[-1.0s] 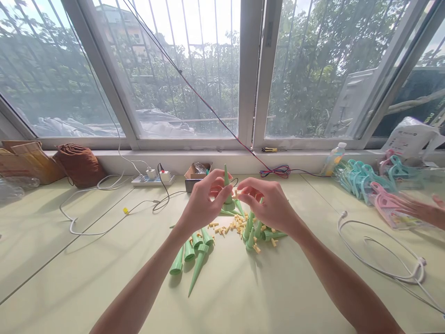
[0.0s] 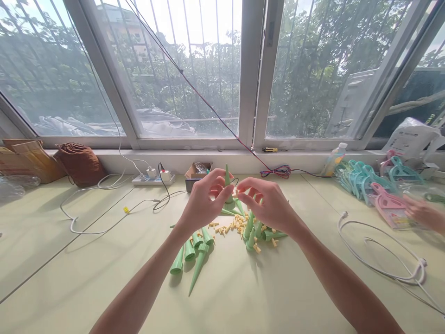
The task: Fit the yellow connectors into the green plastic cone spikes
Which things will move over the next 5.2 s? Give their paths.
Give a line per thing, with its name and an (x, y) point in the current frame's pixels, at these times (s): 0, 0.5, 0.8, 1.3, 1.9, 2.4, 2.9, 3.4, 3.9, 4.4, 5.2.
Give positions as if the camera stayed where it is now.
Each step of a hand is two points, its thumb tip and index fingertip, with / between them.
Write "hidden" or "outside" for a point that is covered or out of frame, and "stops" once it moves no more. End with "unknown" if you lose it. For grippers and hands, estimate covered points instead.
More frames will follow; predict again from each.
green plastic cone spike: (228, 185) (229, 185) (229, 186) (231, 187) (231, 188) (230, 185) (224, 182) (225, 182) (224, 189) (233, 206) (248, 196)
small yellow connector: (236, 190) (236, 192) (236, 191) (237, 193) (237, 193) (237, 192) (236, 192) (236, 192) (234, 197) (241, 211) hidden
left hand: (237, 188)/(234, 181) (239, 189)/(236, 182) (239, 190)/(236, 182) (240, 191)/(237, 185) (239, 191)/(237, 185) (239, 189)/(237, 180) (234, 185)/(230, 178) (235, 186)/(231, 178) (233, 187)/(230, 182) (245, 205)/(237, 209) (240, 189)/(237, 195)
right hand: (240, 193)/(237, 195) (240, 195)/(237, 197) (240, 195)/(236, 197) (240, 195)/(236, 198) (240, 194)/(236, 198) (240, 194)/(239, 196) (240, 190)/(240, 191) (242, 191)/(241, 196) (245, 183)/(243, 187) (238, 192)/(242, 191) (252, 185)/(252, 190)

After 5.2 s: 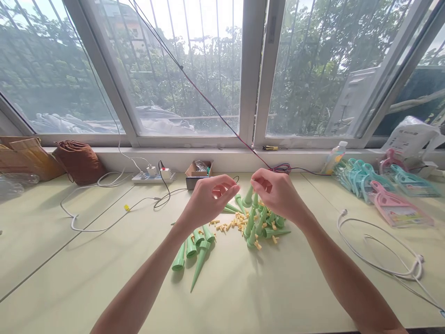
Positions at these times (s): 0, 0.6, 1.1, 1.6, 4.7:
green plastic cone spike: (250, 194) (254, 201) (253, 209) (253, 211) hidden
left hand: (241, 187)/(239, 193) (242, 189)/(239, 195) (242, 190)/(240, 195) (243, 192)/(240, 196) (211, 206)/(204, 219)
right hand: (254, 182)/(253, 188) (255, 190)/(256, 196) (258, 199)/(259, 206) (255, 201)/(254, 203) (306, 200)/(301, 198)

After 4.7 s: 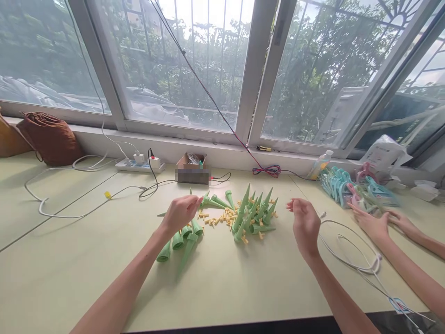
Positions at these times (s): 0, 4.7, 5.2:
left hand: (201, 200)/(193, 212) (226, 220)/(224, 222) (226, 226)/(226, 231)

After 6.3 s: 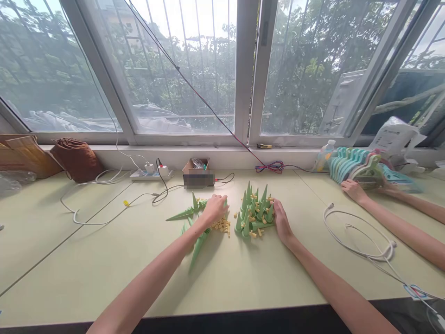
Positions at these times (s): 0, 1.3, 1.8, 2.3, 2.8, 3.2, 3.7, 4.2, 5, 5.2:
pile of yellow connectors: (222, 225) (224, 233) (218, 232) (216, 228) stops
left hand: (228, 206)/(227, 202) (233, 215)/(234, 219) (221, 209)/(221, 212) (224, 227)/(222, 230) (225, 234)/(221, 236) (221, 233)/(217, 227) (210, 213)/(211, 213) (210, 207)/(210, 204) (207, 203)/(209, 199) (205, 202)/(207, 199)
right hand: (275, 202)/(268, 199) (283, 201)/(277, 198) (233, 245)/(222, 244) (229, 232)/(225, 228) (225, 233)/(223, 235) (223, 236)/(222, 239) (224, 242)/(221, 243) (225, 242)/(223, 240) (218, 260)/(221, 261) (220, 245)/(221, 251)

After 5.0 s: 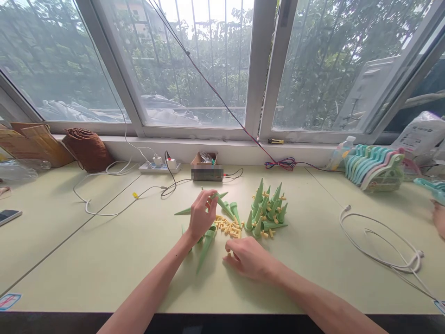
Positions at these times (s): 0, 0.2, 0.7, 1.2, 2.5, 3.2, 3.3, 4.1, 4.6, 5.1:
green plastic cone spike: hidden hidden hidden (217, 203) (229, 223) (228, 231) (231, 232) (232, 238) stops
small yellow connector: hidden hidden hidden (238, 237) (240, 224) (239, 227) stops
left hand: (217, 198)/(219, 194) (215, 197)/(217, 194) (215, 197)/(215, 193) (223, 201)/(221, 201) (232, 205)/(230, 210) (234, 211)/(234, 221) (234, 211)/(234, 221) (237, 217)/(234, 231) (237, 216)/(235, 229) (237, 218)/(232, 227)
right hand: (228, 257)/(231, 258) (230, 242)/(231, 247) (238, 236)/(238, 237) (239, 239)/(240, 243) (240, 229)/(235, 223) (241, 229)/(240, 231) stops

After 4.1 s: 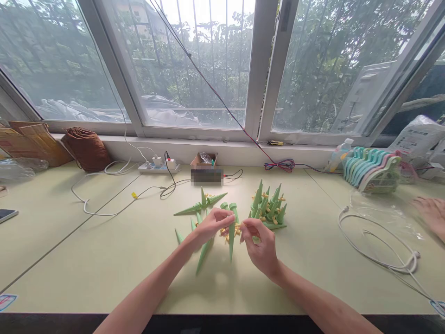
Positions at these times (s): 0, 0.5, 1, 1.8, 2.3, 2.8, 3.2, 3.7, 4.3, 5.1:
right hand: (244, 228)/(242, 227) (243, 228)/(242, 229) (242, 229)/(241, 229) (242, 229)/(240, 228) (242, 228)/(240, 227) (242, 227)/(241, 226) (243, 227)/(242, 227) (243, 227)/(242, 228) (240, 229)/(242, 224) (238, 232)/(238, 242)

